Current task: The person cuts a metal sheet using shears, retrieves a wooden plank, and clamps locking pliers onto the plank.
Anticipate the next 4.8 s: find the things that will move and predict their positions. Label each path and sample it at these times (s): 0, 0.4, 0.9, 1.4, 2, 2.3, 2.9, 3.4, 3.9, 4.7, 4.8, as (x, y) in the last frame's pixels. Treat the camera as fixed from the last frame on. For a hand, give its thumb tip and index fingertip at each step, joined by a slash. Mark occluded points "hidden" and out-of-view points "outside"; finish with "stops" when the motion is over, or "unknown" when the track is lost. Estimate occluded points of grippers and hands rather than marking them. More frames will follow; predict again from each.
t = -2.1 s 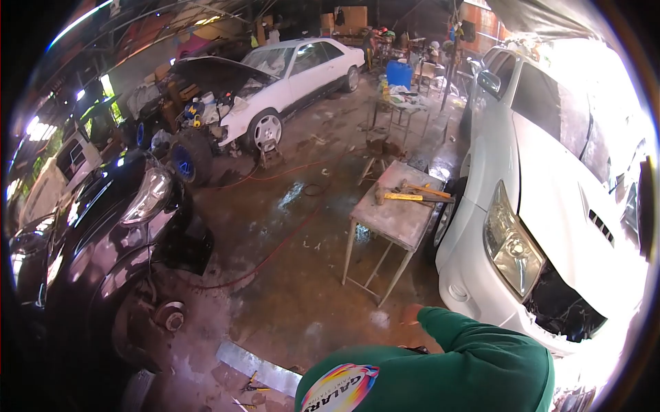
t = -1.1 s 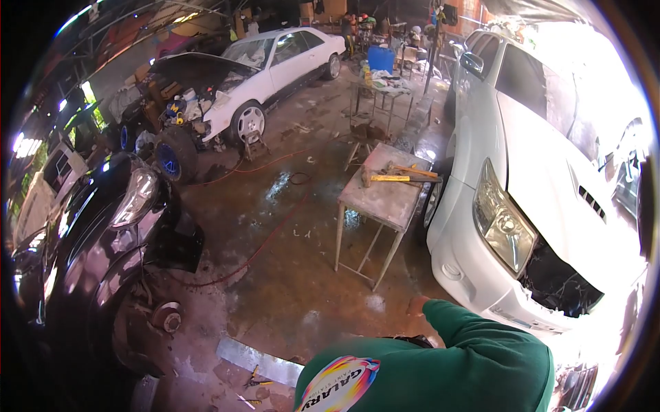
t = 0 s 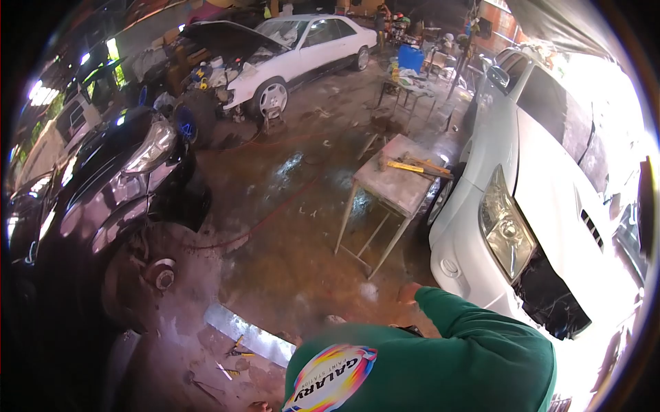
small metal table: (400, 176) (400, 176) (400, 176) (400, 176) (402, 172) (388, 173) (352, 188) (354, 185) (346, 178) stops
pair of hammers with yellow and wooden handles: (411, 167) (411, 167) (411, 167) (411, 167) (406, 166) (406, 165) (387, 176) (384, 176) (370, 165) stops
left hand: (272, 394)/(269, 389) (281, 411)/(278, 405) (298, 408)/(293, 406) (348, 282)/(342, 282) (374, 177)/(377, 185) (347, 176)/(347, 186) (338, 189)/(315, 184) (352, 195)/(331, 188) (343, 192)/(322, 187) (342, 189)/(320, 180) (328, 197)/(302, 196)
right hand: (396, 304)/(401, 299) (395, 302)/(394, 301) (392, 252)/(393, 249) (426, 169)/(429, 147) (418, 170)/(418, 155) (419, 169)/(418, 158) (401, 181)/(401, 168) (397, 181)/(395, 163) (385, 169)/(380, 153) stops

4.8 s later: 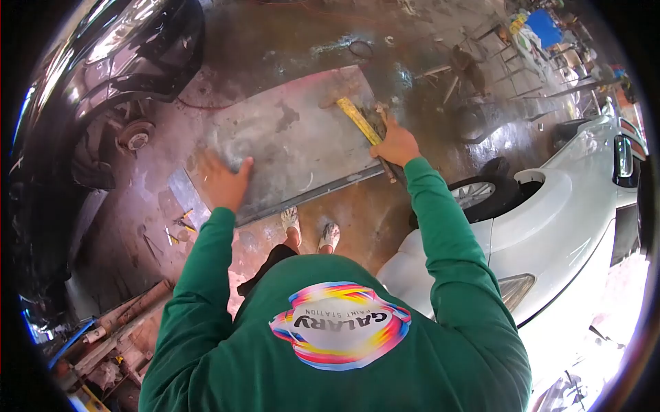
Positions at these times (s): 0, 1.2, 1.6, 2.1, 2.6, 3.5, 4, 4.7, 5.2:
small metal table: (294, 141) (222, 146) (215, 148) (206, 159) stops
pair of hammers with yellow and wooden handles: (365, 128) (296, 118) (293, 117) (296, 110) (262, 119) (175, 357) (173, 364) (161, 328) (189, 292)
rusty locking pliers: hidden hidden hidden hidden hidden (184, 366) (176, 376) (167, 343) (188, 377)
left hand: (251, 160)/(215, 146) (173, 167)/(174, 183) (172, 171)/(171, 179) (238, 339)/(239, 346) (285, 334)/(286, 335) (230, 385)/(230, 377) (162, 380)/(162, 366) (159, 350)/(158, 343) (180, 375)/(181, 374)
right hand: (374, 152)/(392, 119) (297, 143)/(316, 103) (295, 145)/(311, 105) (309, 143)/(313, 101) (267, 150)/(266, 132) (190, 380)/(174, 361) (175, 373)/(166, 367) (160, 336)/(160, 333) (188, 303)/(191, 298)

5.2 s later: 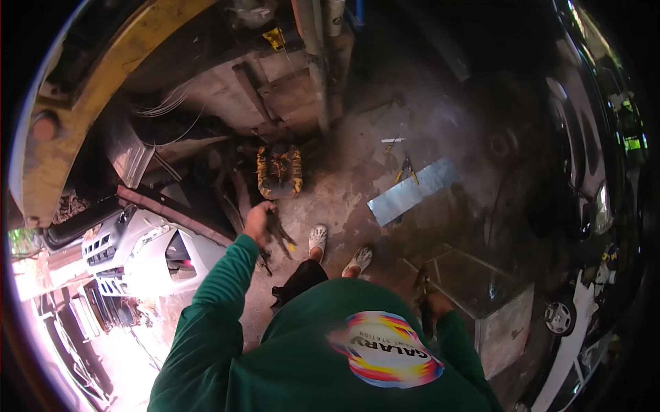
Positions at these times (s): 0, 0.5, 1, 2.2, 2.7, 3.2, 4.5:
pair of hammers with yellow and wooden handles: (424, 294) hidden hidden (402, 293) (386, 288) (381, 283) (374, 281)
rusty locking pliers: (277, 231) (266, 251) (257, 266) (242, 210) (277, 168) (285, 166) (277, 190)
left hand: (272, 205)/(274, 209) (258, 275)/(254, 272) (256, 280)/(253, 278) (258, 227)/(252, 220) (278, 183)/(283, 174) (289, 184)/(289, 173) (283, 216)/(283, 207)
right hand: (420, 300)/(420, 297) (391, 309)/(395, 303) (401, 307)/(408, 298) (405, 312)/(409, 303) (389, 302)/(394, 290) (381, 294)/(384, 285) (379, 292)/(379, 283)

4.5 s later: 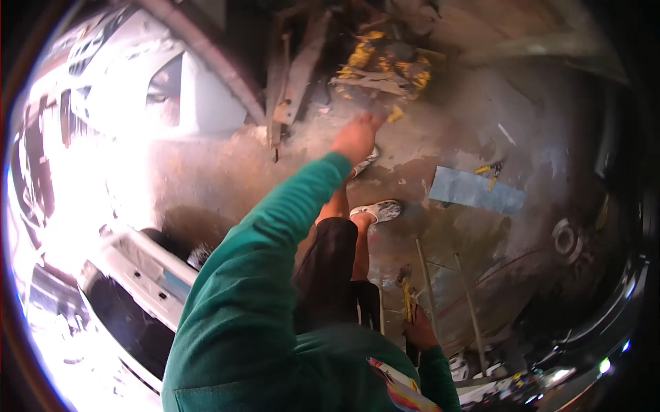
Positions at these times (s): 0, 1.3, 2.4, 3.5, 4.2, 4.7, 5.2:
pair of hammers with yellow and wooden handles: (409, 302) (352, 203) (355, 62) (356, 60) (354, 62) (357, 61) (351, 63)
curved brown plank: hidden hidden hidden (239, 128) (274, 117) (251, 116) (203, 156)
long rusty angle bar: (273, 82) (273, 82) (274, 88) (254, 101) (255, 107) stops
left hand: (369, 135)/(378, 121) (246, 201)/(246, 194) (278, 139)/(260, 128) (267, 137)/(266, 134) (268, 133)/(262, 130) (249, 136)/(247, 141) (179, 180)/(181, 182)
right hand: (406, 322)/(411, 307) (355, 235)/(366, 208) (363, 82)/(365, 62) (365, 83)/(370, 64) (358, 83)/(362, 66) (364, 82)/(367, 64) (363, 82)/(369, 63)

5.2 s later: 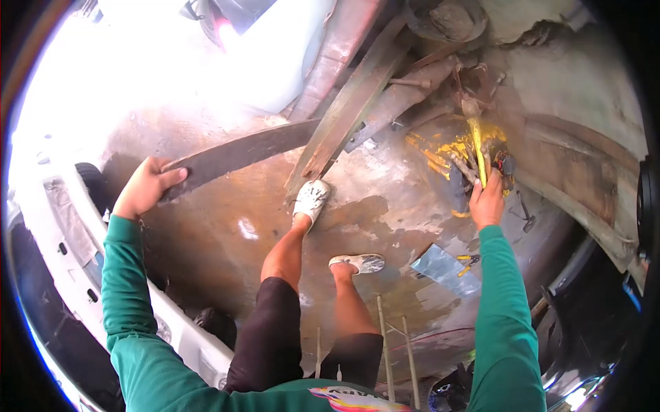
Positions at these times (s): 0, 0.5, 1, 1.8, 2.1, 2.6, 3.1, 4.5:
pair of hammers with yellow and wooden handles: (480, 152) (499, 179) (434, 392) outside outside outside outside outside
curved brown plank: (247, 149) (153, 235) outside outside outside outside outside outside
left hand: (184, 170)/(183, 169) (97, 307)/(107, 292) unknown
right hand: (479, 180)/(495, 168) (507, 220)/(517, 217) outside outside outside outside outside outside

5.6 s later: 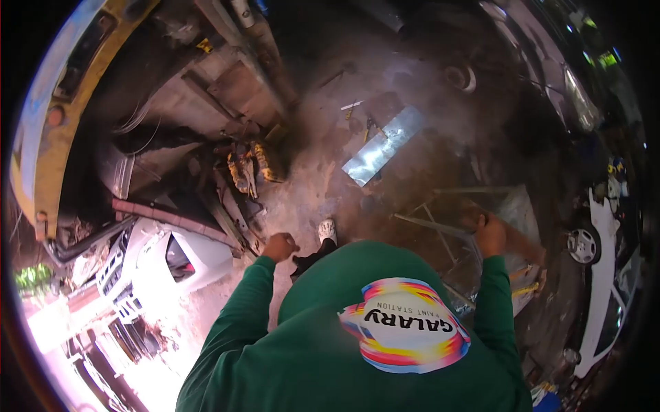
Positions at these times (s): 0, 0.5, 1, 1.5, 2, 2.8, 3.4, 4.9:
rusty locking pliers: (247, 173) (247, 173) (247, 173) (247, 173) (269, 171) (457, 271) (453, 253) (501, 370)
left hand: (298, 248)/(290, 245) (287, 201)/(283, 199) (280, 211)/(276, 214) (260, 187)/(250, 188) (278, 179)/(273, 179) (433, 274)/(422, 275) (440, 273)/(428, 265) (505, 363)/(538, 337)
right hand: (482, 217)/(486, 218) (418, 202)/(428, 190) (383, 162)/(384, 154) (385, 254)/(392, 251) (387, 244)/(392, 243) (450, 278)/(446, 245) (459, 263)/(450, 244) (469, 381)/(480, 365)

